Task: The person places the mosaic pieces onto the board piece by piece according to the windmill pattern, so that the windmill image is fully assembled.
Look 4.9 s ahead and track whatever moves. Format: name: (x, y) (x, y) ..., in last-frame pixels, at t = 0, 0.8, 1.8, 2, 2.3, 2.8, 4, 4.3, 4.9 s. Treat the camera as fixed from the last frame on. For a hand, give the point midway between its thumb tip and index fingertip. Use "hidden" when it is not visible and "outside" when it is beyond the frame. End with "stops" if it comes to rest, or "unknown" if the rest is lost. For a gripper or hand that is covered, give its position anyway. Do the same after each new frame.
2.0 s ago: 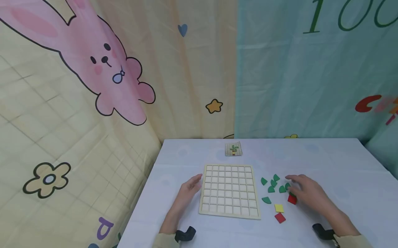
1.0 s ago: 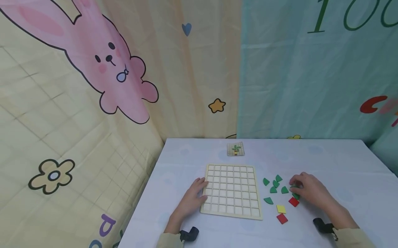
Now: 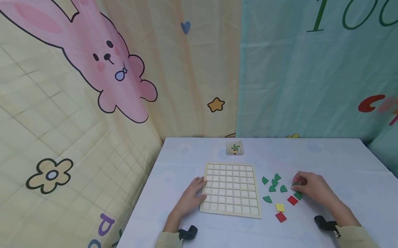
green quarter-circle mosaic piece: (295, 184) (289, 180) (267, 175) (263, 175) (257, 173) (245, 173) (231, 173) stops
right hand: (293, 188) (286, 183) (266, 175) (263, 174) (256, 172) (245, 171) (231, 172) stops

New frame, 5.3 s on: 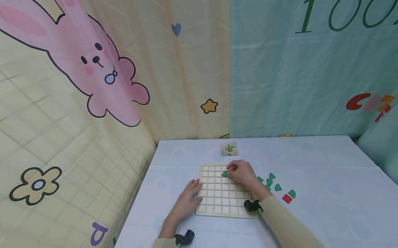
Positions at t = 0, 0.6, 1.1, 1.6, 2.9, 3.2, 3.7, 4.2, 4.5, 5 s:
green quarter-circle mosaic piece: (272, 176) (272, 176) (272, 176) (272, 176) (271, 174) (270, 174) (270, 174) (269, 173) (268, 171) (263, 171)
right hand: (227, 172) (246, 166) (265, 167) (269, 173) (270, 177) (270, 176) (270, 175) (270, 174) (267, 172) (263, 172)

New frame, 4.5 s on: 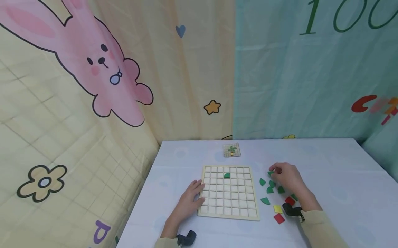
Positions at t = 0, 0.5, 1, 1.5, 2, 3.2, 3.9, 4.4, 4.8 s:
green quarter-circle mosaic piece: (271, 173) (266, 173) (255, 174) (245, 176) (237, 176) (226, 179) stops
right hand: (270, 174) (265, 174) (255, 174) (245, 176) (237, 177) (226, 180) (226, 181) (227, 178) (234, 175)

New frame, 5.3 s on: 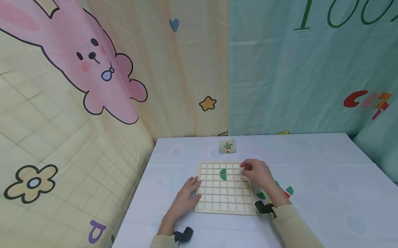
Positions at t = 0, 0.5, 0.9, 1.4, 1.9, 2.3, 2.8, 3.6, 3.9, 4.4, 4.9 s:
green quarter-circle mosaic piece: (258, 178) (258, 178) (258, 178) (257, 175) (256, 175) (255, 172) (254, 170) (246, 171) (242, 171) (237, 173) (232, 174)
right hand: (241, 170) (252, 172) (256, 175) (255, 177) (254, 176) (252, 174) (250, 172) (246, 170) (243, 170) (237, 172) (232, 173)

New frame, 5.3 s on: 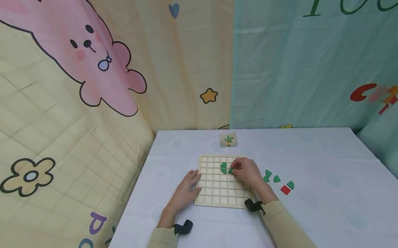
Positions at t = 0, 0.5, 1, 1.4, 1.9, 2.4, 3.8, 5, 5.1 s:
right hand: (231, 170) (230, 171) (231, 170) (236, 168) (252, 167) (264, 169) (267, 175) stops

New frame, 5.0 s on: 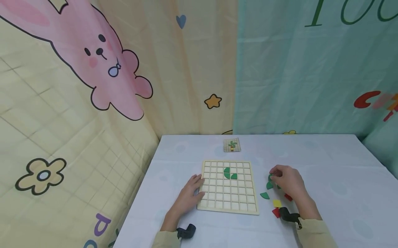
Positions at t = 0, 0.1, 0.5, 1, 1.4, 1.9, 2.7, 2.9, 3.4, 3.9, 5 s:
green quarter-circle mosaic piece: (271, 176) (270, 176) (268, 175) (263, 173) (258, 173) (253, 172) (245, 174) (243, 174) (240, 174) stops
right hand: (271, 178) (271, 177) (269, 175) (263, 173) (258, 172) (253, 171) (247, 172) (245, 172) stops

